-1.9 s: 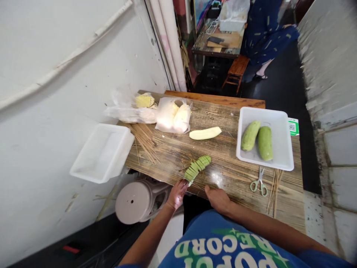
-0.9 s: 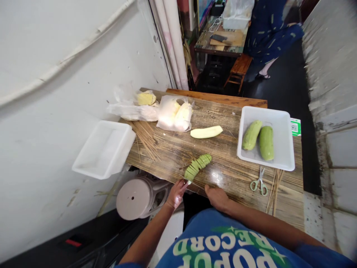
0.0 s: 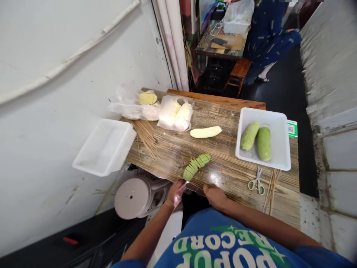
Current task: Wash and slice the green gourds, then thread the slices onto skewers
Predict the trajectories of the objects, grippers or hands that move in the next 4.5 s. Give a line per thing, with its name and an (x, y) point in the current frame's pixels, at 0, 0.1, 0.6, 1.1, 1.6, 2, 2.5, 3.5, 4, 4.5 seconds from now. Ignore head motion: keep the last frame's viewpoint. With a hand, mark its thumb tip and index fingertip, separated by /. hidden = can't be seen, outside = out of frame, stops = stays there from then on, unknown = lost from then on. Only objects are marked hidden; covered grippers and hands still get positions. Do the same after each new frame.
steel cleaver: (196, 187) (197, 188) (223, 165) (226, 161) (229, 160) (228, 167) (231, 172) (229, 174) (223, 173) (227, 172)
sliced green gourd half: (196, 165) (196, 165) (197, 164) (200, 162) (210, 150) (211, 146) stops
green gourd half with pale cut face: (206, 132) (206, 132) (206, 132) (206, 132) (206, 132) (207, 132) (209, 134) (201, 168) (205, 177) (206, 176)
left hand: (184, 188)/(189, 184) (185, 188)/(189, 184) (192, 180)/(186, 168) (195, 176)/(193, 165) (205, 160)/(206, 150) (206, 139)/(206, 130) (205, 141)/(209, 131) (199, 172)/(210, 166) (211, 170)/(214, 168) (213, 167)/(209, 167)
right hand: (208, 193)/(206, 190) (206, 193)/(206, 191) (230, 185)/(230, 178) (231, 179)/(231, 170) (230, 176)/(230, 169) (233, 188)/(233, 179) (235, 194)/(235, 184) (236, 190)/(234, 182) (238, 195)/(231, 190) (240, 194)/(234, 190)

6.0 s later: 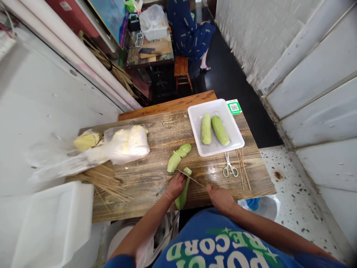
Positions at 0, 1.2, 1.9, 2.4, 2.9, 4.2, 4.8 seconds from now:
left hand: (185, 181)/(188, 177) (189, 169)/(189, 173) (178, 183)/(179, 179) (183, 184)/(187, 179) stops

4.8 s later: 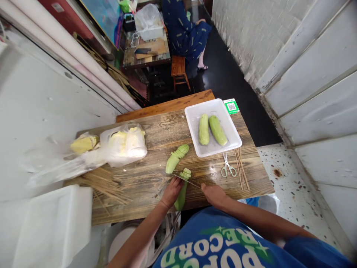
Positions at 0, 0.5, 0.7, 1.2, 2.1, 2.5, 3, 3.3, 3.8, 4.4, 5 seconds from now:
steel cleaver: (190, 182) (188, 184) (189, 185) (189, 184) (190, 186) (188, 187) (189, 186) (192, 186) (187, 188) stops
left hand: (182, 186)/(186, 182) (182, 186)/(185, 182) (181, 186)/(185, 182) (181, 188)/(185, 183) (180, 190)/(184, 185) (180, 191)/(184, 185) (175, 187)/(178, 183) unknown
right hand: (207, 192)/(204, 190) (207, 194)/(204, 193) (207, 194)/(204, 193) (206, 190)/(204, 190) (206, 192)/(203, 190) (205, 195)/(202, 194) (205, 194)/(202, 192) (205, 194)/(202, 192) (205, 196)/(202, 195) stops

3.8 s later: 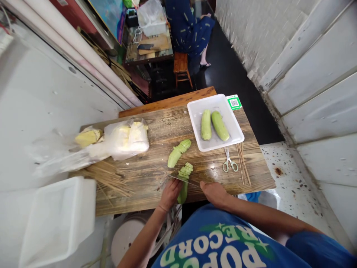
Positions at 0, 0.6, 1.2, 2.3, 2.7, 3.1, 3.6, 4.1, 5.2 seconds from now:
steel cleaver: (189, 182) (188, 181) (188, 184) (188, 187) (189, 186) (188, 190) (189, 189) (188, 191) (187, 194)
left hand: (180, 188)/(185, 184) (180, 186)/(185, 181) (180, 187)/(185, 182) (180, 190)/(185, 185) (183, 192)/(185, 185) (183, 194)/(186, 190) (183, 194)/(186, 191) (182, 196)/(186, 193) (184, 199)/(187, 196)
right hand: (206, 189)/(203, 188) (205, 189)/(204, 188) (206, 191)/(204, 191) (206, 193)/(203, 192) (206, 190)/(204, 190) (206, 194)/(204, 193) (206, 192)/(204, 192) (206, 196)/(203, 196) (206, 198)/(203, 198)

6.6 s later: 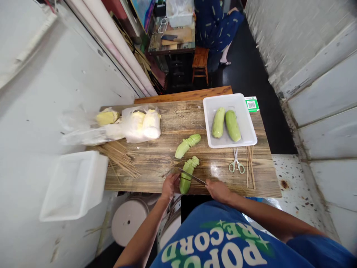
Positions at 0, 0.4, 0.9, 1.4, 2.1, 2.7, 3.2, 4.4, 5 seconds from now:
steel cleaver: (194, 177) (196, 176) (194, 184) (191, 187) (190, 186) (192, 185) (191, 188) stops
left hand: (179, 178)/(181, 174) (177, 175)/(179, 176) (179, 189)/(181, 186) (182, 192)/(187, 187) (182, 190)/(187, 184) (182, 191)/(187, 185) (185, 192)/(189, 187) (184, 193)/(189, 189) (184, 195)/(188, 188)
right hand: (207, 186)/(208, 186) (207, 185)/(209, 185) (210, 192)/(207, 190) (209, 194)/(206, 194) stops

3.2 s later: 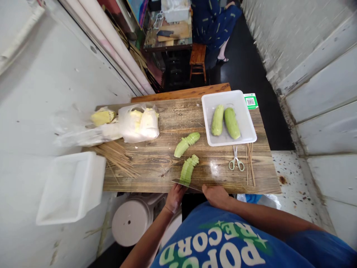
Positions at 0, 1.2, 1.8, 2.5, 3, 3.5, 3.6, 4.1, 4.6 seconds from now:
left hand: (185, 191)/(189, 186) (184, 192)/(189, 188) (184, 194)/(189, 187) (184, 196)/(189, 189) (184, 198)/(188, 189) (184, 197)/(188, 192) stops

